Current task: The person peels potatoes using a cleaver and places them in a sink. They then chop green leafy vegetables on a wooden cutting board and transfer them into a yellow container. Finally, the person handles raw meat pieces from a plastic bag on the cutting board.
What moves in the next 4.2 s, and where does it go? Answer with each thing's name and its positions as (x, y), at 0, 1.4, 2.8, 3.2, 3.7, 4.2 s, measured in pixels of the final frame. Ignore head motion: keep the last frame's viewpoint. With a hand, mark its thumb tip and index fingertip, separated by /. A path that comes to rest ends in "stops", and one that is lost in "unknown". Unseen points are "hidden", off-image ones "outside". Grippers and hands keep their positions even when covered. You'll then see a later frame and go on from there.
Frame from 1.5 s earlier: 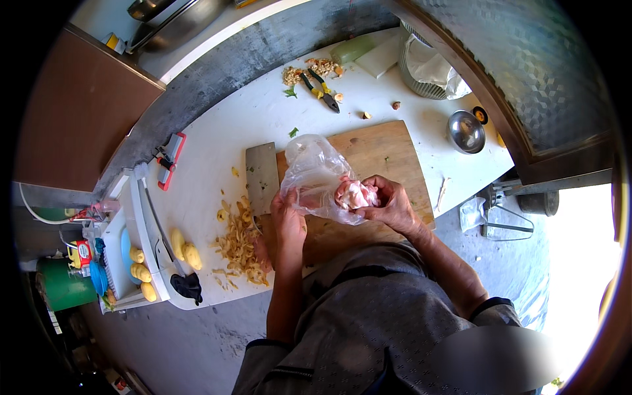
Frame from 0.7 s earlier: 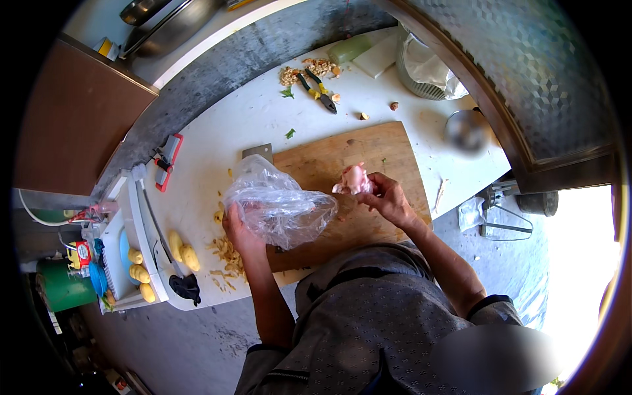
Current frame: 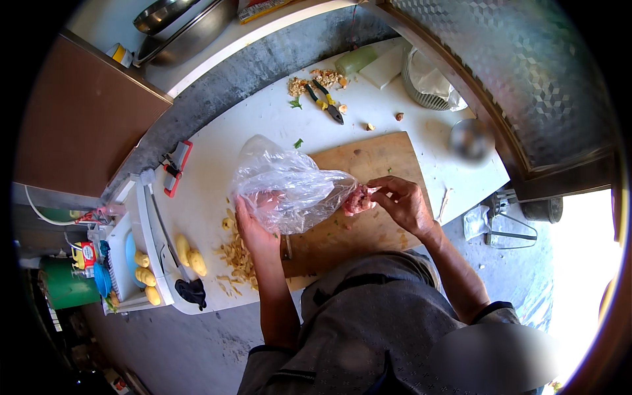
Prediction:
clear plastic bag: (288, 190) (338, 193) (354, 76) stops
large chunk of raw meat: (357, 199) hidden (351, 209) (350, 213) (347, 207) (339, 207)
left hand: (233, 199)/(249, 183) (340, 205)/(338, 188) (352, 215)/(341, 198) (350, 221)/(326, 203) (352, 231)/(334, 197) (346, 220)/(331, 203)
right hand: (376, 196)/(373, 181) (358, 206)/(354, 191) (360, 224)/(362, 199) (361, 232)/(361, 199) (364, 220)/(365, 195) (355, 217)/(353, 197)

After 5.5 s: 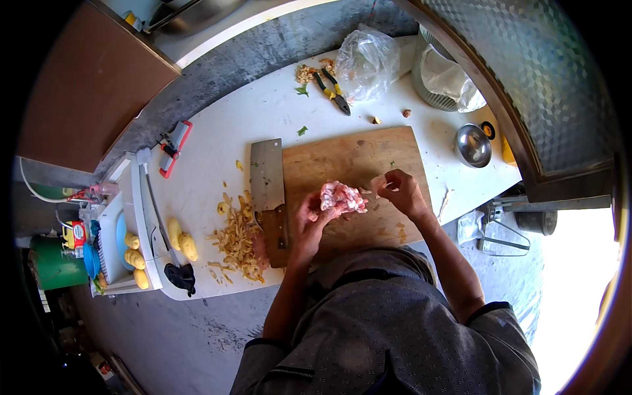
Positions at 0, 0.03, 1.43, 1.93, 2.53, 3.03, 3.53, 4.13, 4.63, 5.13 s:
large chunk of raw meat: (341, 197) (342, 197) (325, 204) (346, 207) (340, 211) (317, 208) (316, 214) (299, 224) stops
small pale piece of raw meat: (378, 184) (378, 185) (395, 184) stops
cleaver with wooden handle: (268, 182) (268, 182) (268, 182) (268, 182) (268, 182) (268, 182) (268, 182) (263, 186) (264, 186) (333, 172)
left hand: (331, 207)/(329, 194) (331, 206)/(330, 194) (306, 199)/(339, 197) (324, 196)/(351, 203) (327, 203)/(338, 203) (312, 201)/(312, 202) (327, 216)/(312, 203) (277, 238)/(261, 230) (276, 242)/(270, 240) (311, 247)/(299, 237)
right hand: (379, 189)/(384, 178) (379, 190)/(384, 176) (359, 202)/(355, 186) (352, 210)/(348, 196) (351, 195)/(346, 205) (389, 184)/(385, 170) (362, 209)/(354, 200) (349, 234)/(346, 223) (299, 249)/(307, 236) (315, 219)/(310, 223)

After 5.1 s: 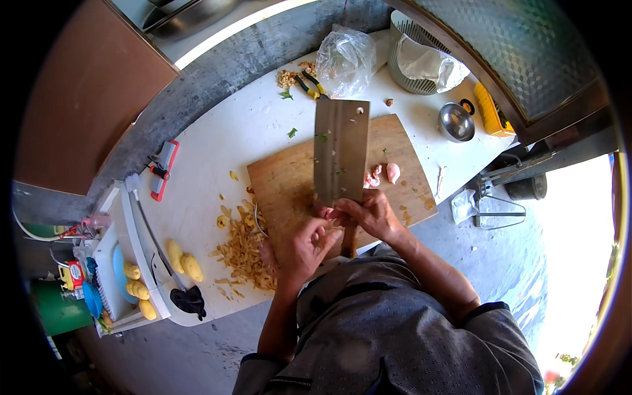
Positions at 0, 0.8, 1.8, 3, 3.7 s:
large chunk of raw meat: (325, 210) (344, 175) (353, 183) (345, 183) (359, 187)
cleaver with wooden handle: (342, 160) (395, 165) (349, 186) (336, 164) (366, 167)
left hand: (338, 232)/(325, 224) (344, 181)/(339, 169) (349, 187)/(340, 189) (344, 185)/(335, 186) (365, 191)/(354, 181)
right hand: (343, 199)/(337, 205) (419, 200)/(420, 200) (395, 197)/(396, 195) (366, 182)/(369, 181) (399, 196)/(404, 196)

